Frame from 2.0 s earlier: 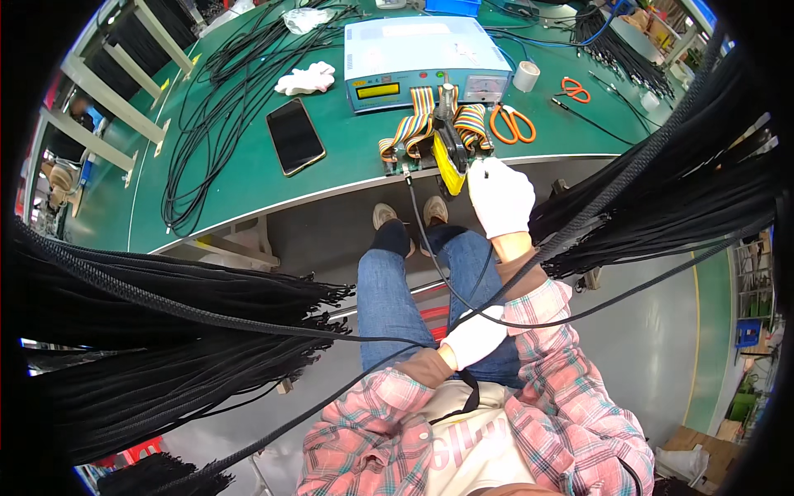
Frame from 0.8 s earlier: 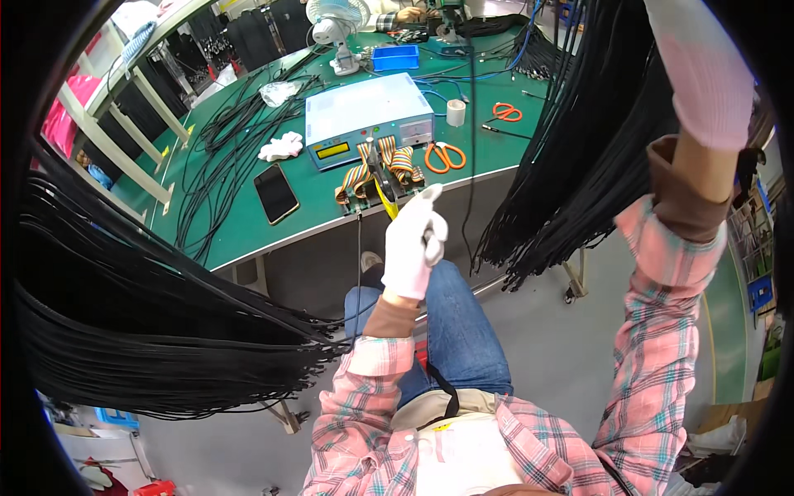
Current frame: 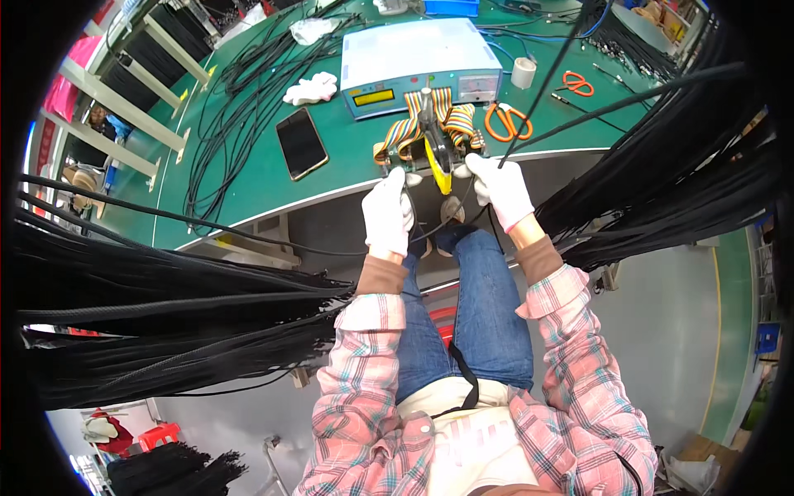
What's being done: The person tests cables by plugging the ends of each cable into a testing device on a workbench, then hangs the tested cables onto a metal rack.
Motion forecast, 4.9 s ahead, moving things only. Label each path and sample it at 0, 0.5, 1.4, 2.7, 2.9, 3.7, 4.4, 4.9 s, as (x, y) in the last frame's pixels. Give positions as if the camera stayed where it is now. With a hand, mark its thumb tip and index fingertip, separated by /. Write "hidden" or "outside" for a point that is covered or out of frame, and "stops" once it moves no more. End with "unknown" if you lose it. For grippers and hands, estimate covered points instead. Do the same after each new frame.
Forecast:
black braided cable: (434, 231) (371, 317) (204, 214) (204, 214) (204, 214) (204, 214) hidden hidden
black braided cable: (558, 129) (544, 207) (558, 351) (474, 280) (475, 280) (486, 267) (381, 275) (403, 248)
left hand: (395, 176)/(412, 181) (457, 255)/(466, 262) (452, 248)/(462, 237) (403, 177)/(415, 182) (404, 177)/(415, 183) (394, 181)/(408, 180) (373, 246)/(372, 223) (441, 217)/(457, 197)
right hand: (473, 170)/(464, 176) (481, 206)/(468, 198) (486, 276)/(476, 251) (482, 184)/(471, 189) (480, 185)/(469, 190) (480, 174)/(481, 174) (609, 153)/(616, 128) unknown

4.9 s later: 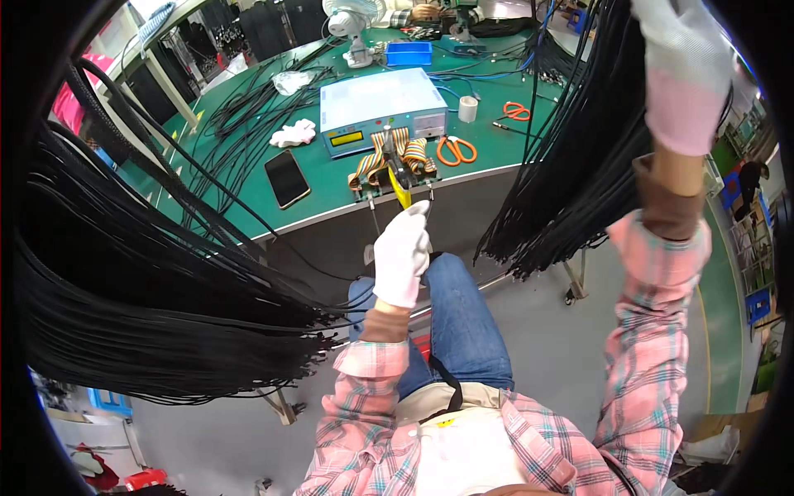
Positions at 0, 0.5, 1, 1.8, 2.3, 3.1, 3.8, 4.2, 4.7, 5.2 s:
black braided cable: (375, 223) (395, 233) (330, 243) (256, 209) (256, 209) (256, 209) (256, 209) (256, 209) hidden hidden
black braided cable: (533, 87) (496, 128) (501, 168) (482, 305) (493, 327) (460, 280) (470, 291) (469, 304) (495, 298) (419, 227)
left hand: (405, 225)/(416, 209) (360, 215)/(363, 205) (381, 247)/(385, 239) (420, 266)/(429, 265) (410, 253)/(419, 250) (380, 213)/(389, 204) (372, 210)/(384, 203) (388, 243)/(397, 233) (464, 279)/(461, 255) (347, 226)/(359, 208)
right hand: (616, 13)/outside (448, 181)/(437, 181) (442, 210)/(432, 211) (444, 327)/(424, 309) (475, 326)/(453, 308) (448, 200)/(436, 198) (435, 201)/(432, 196) (434, 198)/(431, 196) (445, 181)/(451, 181) (650, 10)/outside

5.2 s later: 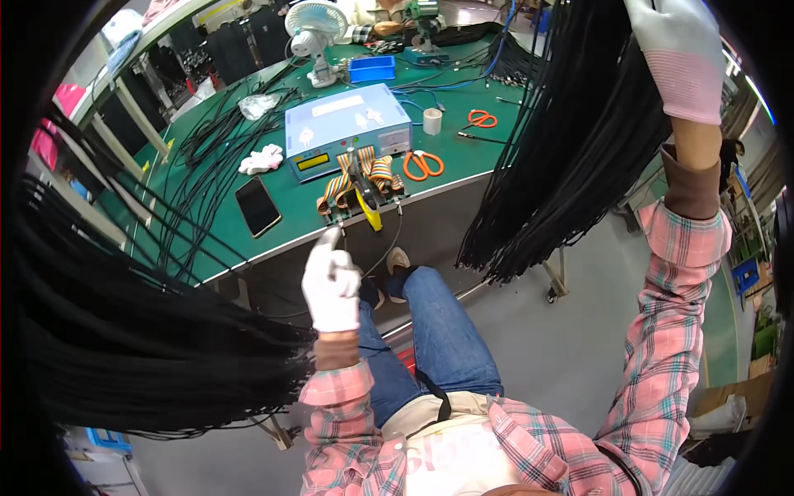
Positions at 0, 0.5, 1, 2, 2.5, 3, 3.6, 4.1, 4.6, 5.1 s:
black braided cable: (391, 246) (396, 233) (372, 259) (221, 256) (221, 256) (221, 256) (221, 256) (221, 256) hidden hidden
black braided cable: (533, 62) (427, 110) (469, 167) (488, 311) (498, 388) (485, 357) (476, 347) (475, 352) (481, 351) (379, 244)
left hand: (320, 251)/(330, 232) (378, 232)/(381, 217) (344, 225)/(355, 227) (404, 272)/(414, 272) (401, 270)/(408, 265) (366, 244)/(371, 237) (348, 233)/(354, 225) (349, 246)/(359, 241) (462, 324)/(473, 309) (274, 254)/(283, 234)
right hand: (613, 5)/outside (437, 124)/(434, 96) (406, 207)/(399, 215) (431, 328)/(414, 319) (432, 264)/(421, 254) (425, 213)/(409, 215) (413, 214)/(401, 217) (407, 212)/(410, 207) (401, 208)/(411, 208) unknown

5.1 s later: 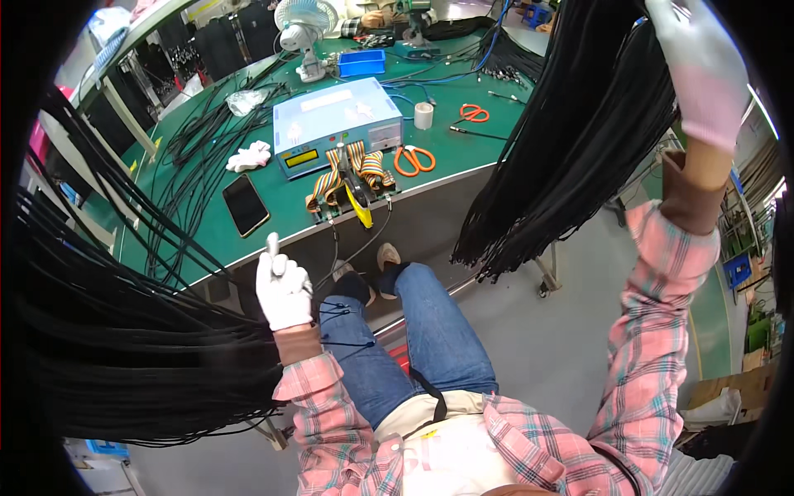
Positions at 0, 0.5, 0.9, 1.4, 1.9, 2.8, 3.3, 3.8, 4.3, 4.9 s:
black braided cable: (370, 242) (337, 239) (378, 238) (363, 262) (307, 319) (240, 268) stops
black braided cable: hidden (536, 91) (455, 151) (447, 158) (435, 205) (476, 336) (484, 361) (489, 336) (443, 297) (445, 295)
left hand: (263, 254)/(272, 233) (376, 229)/(390, 214) (353, 241)/(357, 229) (338, 229)/(348, 232) (405, 285)/(415, 286) (389, 284)/(399, 283) (405, 297)/(418, 301) (382, 271)/(393, 273) (359, 254)/(369, 248) (335, 226)/(349, 220)

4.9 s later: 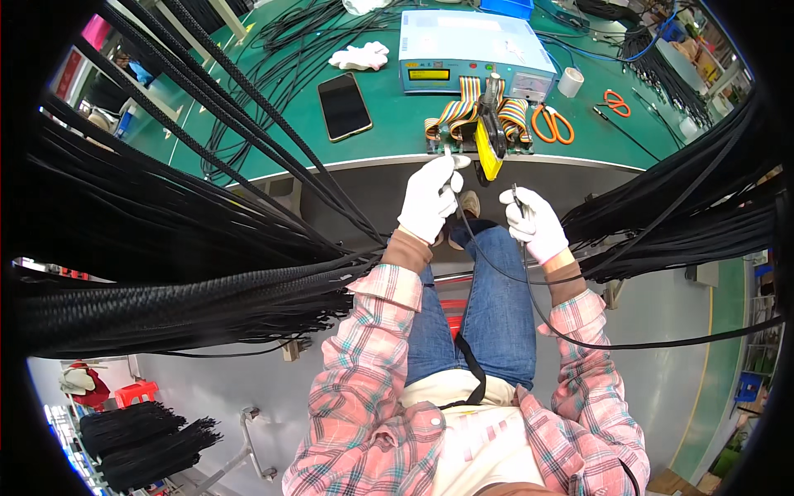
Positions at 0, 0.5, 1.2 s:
left hand: (444, 162)/(462, 160) (438, 156)/(459, 153) (462, 210)/(476, 214)
right hand: (523, 194)/(506, 197) (521, 176)/(510, 180) (517, 164)/(520, 168)

